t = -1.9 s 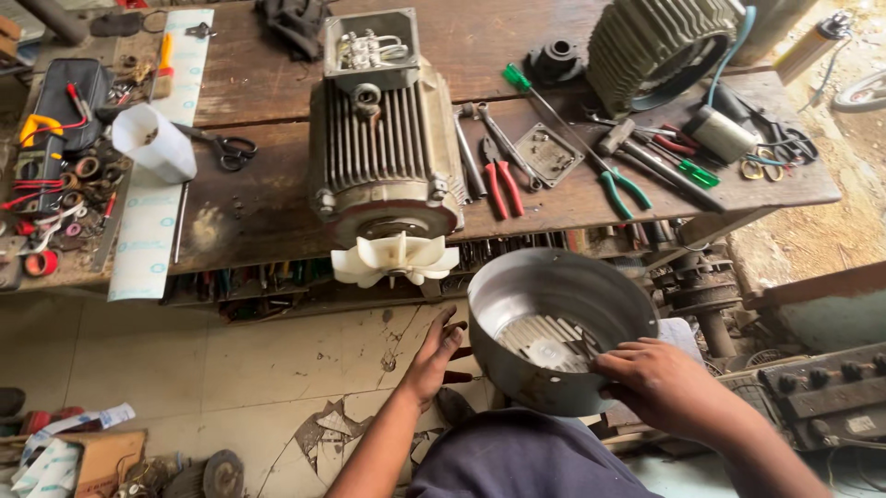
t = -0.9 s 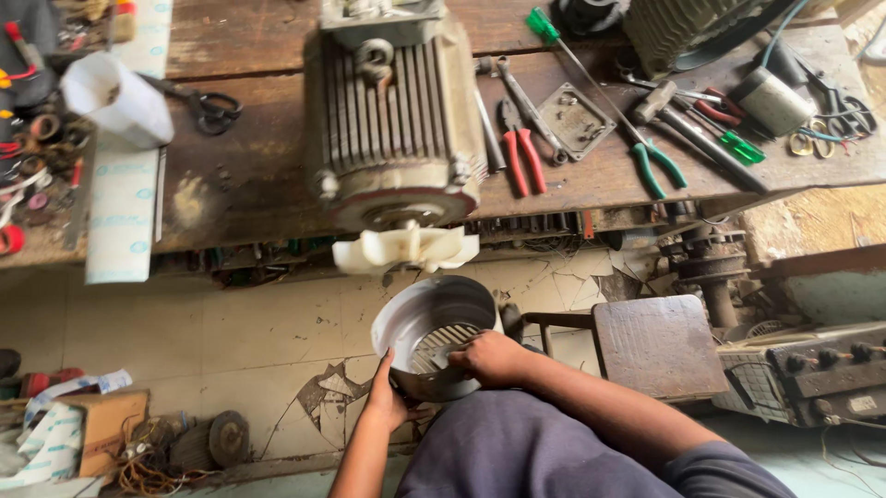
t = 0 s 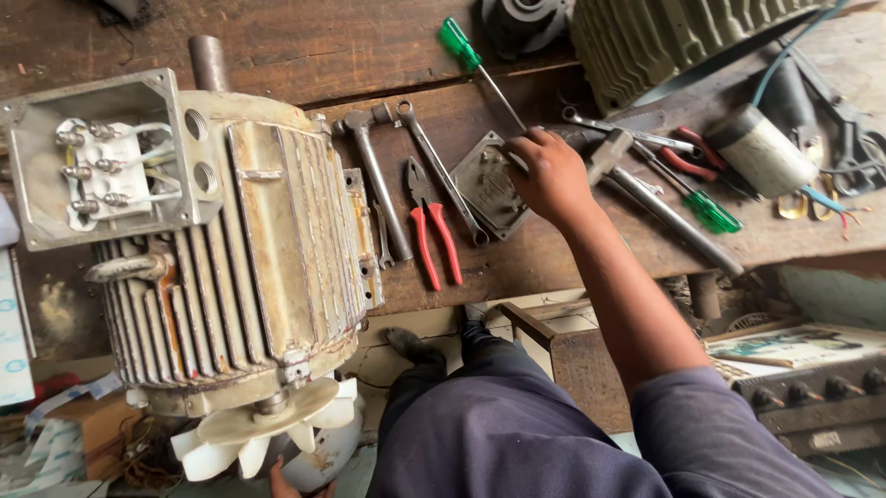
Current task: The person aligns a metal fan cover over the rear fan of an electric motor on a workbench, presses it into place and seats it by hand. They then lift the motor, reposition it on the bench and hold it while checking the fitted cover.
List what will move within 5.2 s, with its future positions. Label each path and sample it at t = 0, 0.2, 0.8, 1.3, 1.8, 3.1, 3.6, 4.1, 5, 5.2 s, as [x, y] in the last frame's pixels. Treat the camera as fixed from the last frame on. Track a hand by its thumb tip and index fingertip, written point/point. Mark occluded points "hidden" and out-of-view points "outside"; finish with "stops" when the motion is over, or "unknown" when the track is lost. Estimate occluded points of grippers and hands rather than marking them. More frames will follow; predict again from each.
grey metal fan cover: [327, 445] [335, 430] [344, 429] [343, 421] [341, 425] [339, 430] [338, 421] stops
small metal screw: hidden hidden hidden hidden hidden [509, 211] [516, 216] [531, 220] stops
left hand: [277, 428]/[310, 424] [282, 430]/[312, 431] [280, 420]/[307, 431] [278, 413]/[307, 422] [283, 420]/[307, 436] [284, 426]/[309, 444] [288, 419]/[304, 441] [294, 418]/[304, 445] stops
right hand: [508, 170]/[507, 149] [488, 159]/[484, 151] [498, 180]/[495, 171] [527, 204]/[524, 189] [522, 197]/[521, 180] [551, 234]/[550, 225] [509, 213]/[517, 209] [532, 248]/[534, 230] [565, 220]/[572, 207] [559, 211]/[566, 201]

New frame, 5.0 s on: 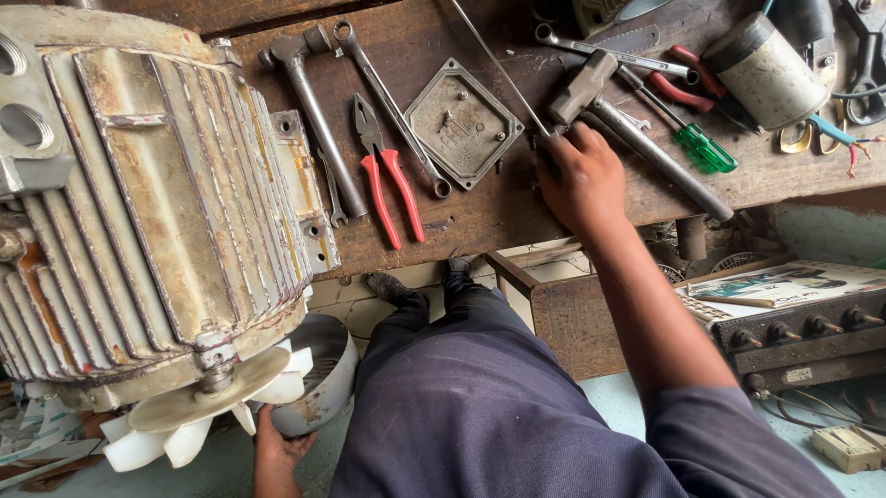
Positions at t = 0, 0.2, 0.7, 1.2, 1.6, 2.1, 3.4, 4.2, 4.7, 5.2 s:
grey metal fan cover: [313, 376] [313, 379] [314, 377] [314, 367] [302, 384] [291, 377] [323, 347] [320, 332] [318, 339] [319, 341]
left hand: [267, 381]/[283, 401] [266, 383]/[282, 401] [268, 381]/[286, 402] [260, 368]/[286, 380] [255, 363]/[292, 373] [246, 353]/[283, 359] [271, 334]/[291, 342] [266, 329]/[279, 338] [265, 334]/[285, 346] [262, 337]/[280, 351]
right hand: [539, 162]/[547, 147] [533, 153]/[541, 140] [529, 173]/[535, 156] [524, 182]/[530, 169] [520, 169]/[523, 143] [517, 152]/[514, 133] [527, 142]/[535, 132] [569, 186]/[570, 172] [564, 156]/[562, 145] [558, 161]/[559, 142]

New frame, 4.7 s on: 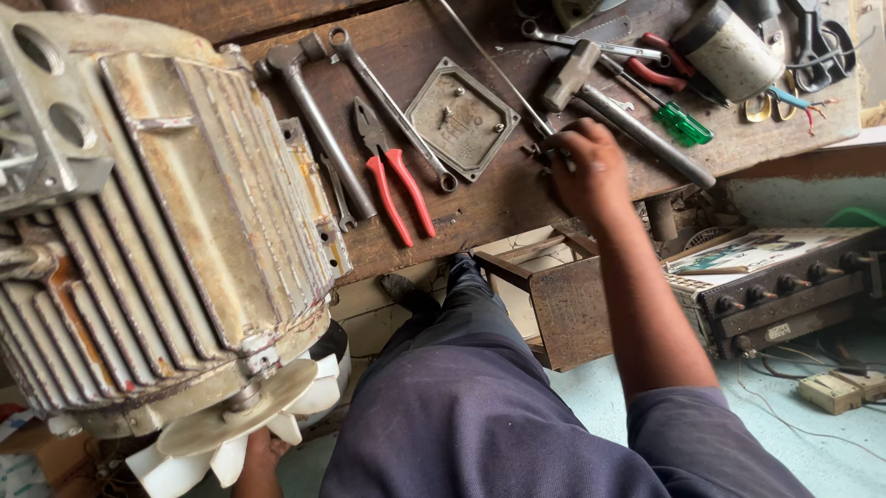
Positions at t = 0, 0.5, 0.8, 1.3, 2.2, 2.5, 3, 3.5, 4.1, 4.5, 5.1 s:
grey metal fan cover: [316, 367] [317, 369] [317, 366] [315, 365] [314, 367] [317, 371] [316, 391] [304, 391] [312, 417] [306, 407] [305, 407]
small metal screw: [498, 129] [498, 129] [498, 129] [498, 129] [498, 129] [503, 128] [515, 166] hidden hidden hidden hidden
small metal screw: [458, 91] [458, 91] [458, 91] [458, 91] [458, 91] [458, 91] [458, 91] [458, 91] [463, 90] [511, 175] hidden
left hand: [261, 368]/[281, 379] [258, 371]/[277, 385] [263, 369]/[276, 383] [261, 368]/[270, 383] [259, 370]/[261, 387] [252, 371]/[255, 385] [256, 378]/[276, 396] [250, 384]/[262, 392] [272, 396]/[278, 416] [255, 391]/[277, 402] [261, 390]/[274, 398]
right hand: [550, 157]/[547, 147] [543, 163]/[543, 145] [534, 168]/[533, 147] [498, 163]/[511, 148] [520, 154]/[529, 138] [497, 124]/[499, 117] [531, 165]/[531, 154] [510, 186]/[509, 172] [463, 98]/[460, 83] [514, 180]/[512, 171] [459, 112]/[441, 96]

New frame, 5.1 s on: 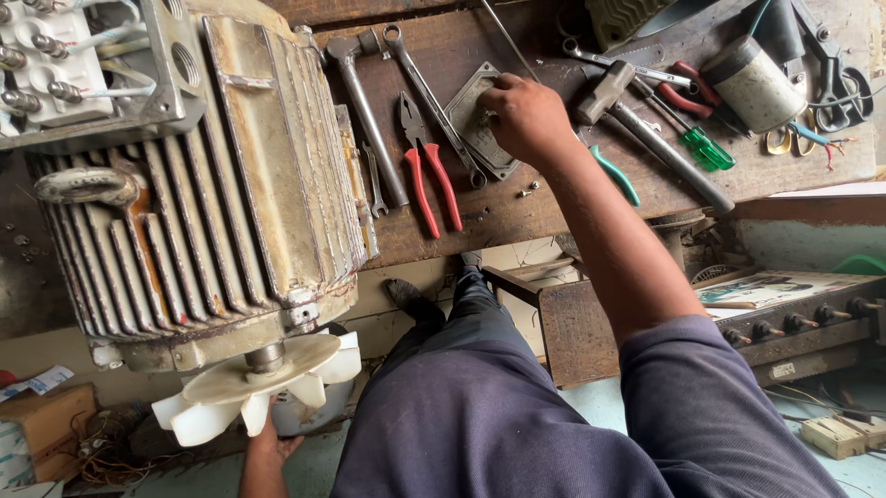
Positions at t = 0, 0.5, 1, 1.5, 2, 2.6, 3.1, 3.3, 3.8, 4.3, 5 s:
grey metal fan cover: [310, 393] [314, 397] [307, 373] [314, 390] [318, 397] [316, 363] [355, 352] [354, 350] [367, 344] stops
small metal screw: [489, 116] [550, 201] hidden hidden hidden hidden hidden hidden hidden hidden hidden
left hand: [271, 370]/[280, 381] [278, 368]/[291, 389] [261, 357]/[277, 374] [284, 369]/[285, 386] [286, 372]/[288, 394] [280, 348]/[284, 361] [335, 347]/[341, 358] [338, 350]/[339, 361] [347, 348]/[348, 360] stops
right hand: [495, 118]/[480, 101] [547, 206]/[551, 193] [552, 208]/[560, 197] [490, 133]/[486, 111] [520, 178]/[529, 162] [562, 219]/[586, 181] [557, 205]/[569, 192] [576, 199]/[590, 185] [572, 183]/[570, 165] [546, 204]/[541, 199] [559, 196]/[571, 176]

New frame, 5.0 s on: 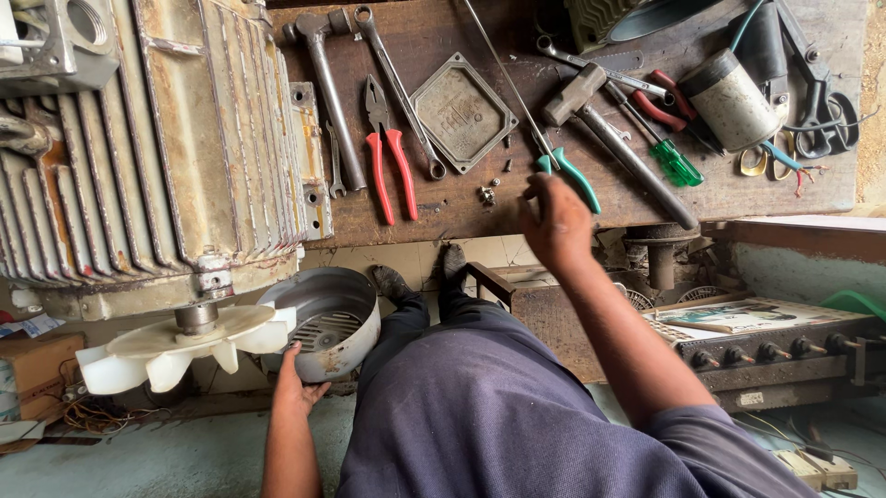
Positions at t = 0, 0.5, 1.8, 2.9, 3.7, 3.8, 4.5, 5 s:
grey metal fan cover: [320, 325] [320, 321] [320, 325] [314, 328] [286, 329] [275, 333] [185, 340] [200, 340]
left hand: [298, 323]/[306, 338] [299, 320]/[303, 334] [299, 323]/[304, 340] [289, 325]/[296, 343] [258, 330]/[268, 339] [246, 331]/[256, 343] [160, 337]/[177, 343] [180, 335]/[203, 341]
right hand: [522, 198]/[533, 178] [529, 194]/[530, 171] [540, 150]/[520, 135] [541, 178]/[526, 140] [469, 115]/[467, 100] [462, 118]/[466, 96] [430, 103]/[431, 84] [468, 130]/[477, 117]

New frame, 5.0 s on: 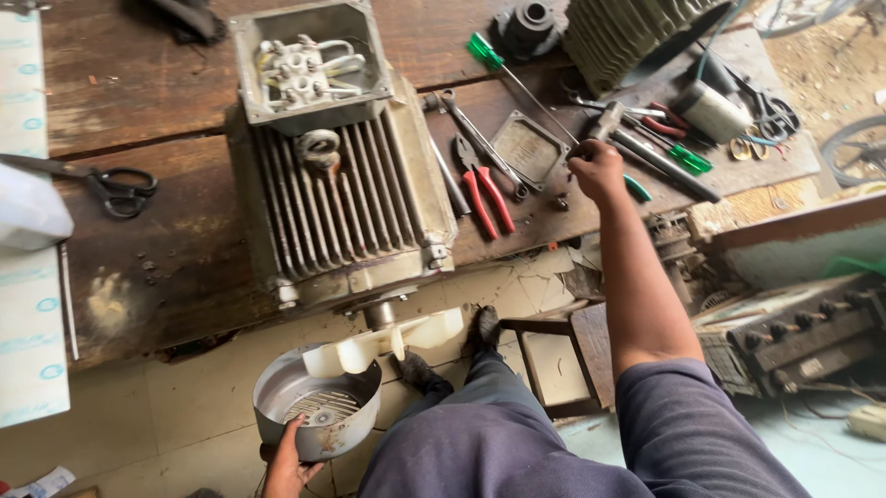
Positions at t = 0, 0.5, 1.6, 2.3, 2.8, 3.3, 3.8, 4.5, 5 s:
grey metal fan cover: [317, 401] [345, 400] [434, 417] [358, 458] [311, 495] [368, 459] [390, 428] [391, 405] [359, 429]
left hand: [307, 391]/[311, 408] [335, 385]/[334, 397] [371, 468]/[396, 441] [268, 456]/[307, 410] [326, 446]/[290, 458] [271, 437]/[305, 409] [272, 368]/[310, 363] [249, 368]/[294, 343] [245, 383]/[287, 364]
right hand: [559, 148]/[561, 141] [580, 222]/[589, 209] [531, 429]/[491, 383] [384, 376]/[379, 386] [397, 449]/[381, 393] [409, 389]/[419, 386] [452, 351]/[445, 330] [504, 389]/[470, 326] [476, 458]/[465, 351]

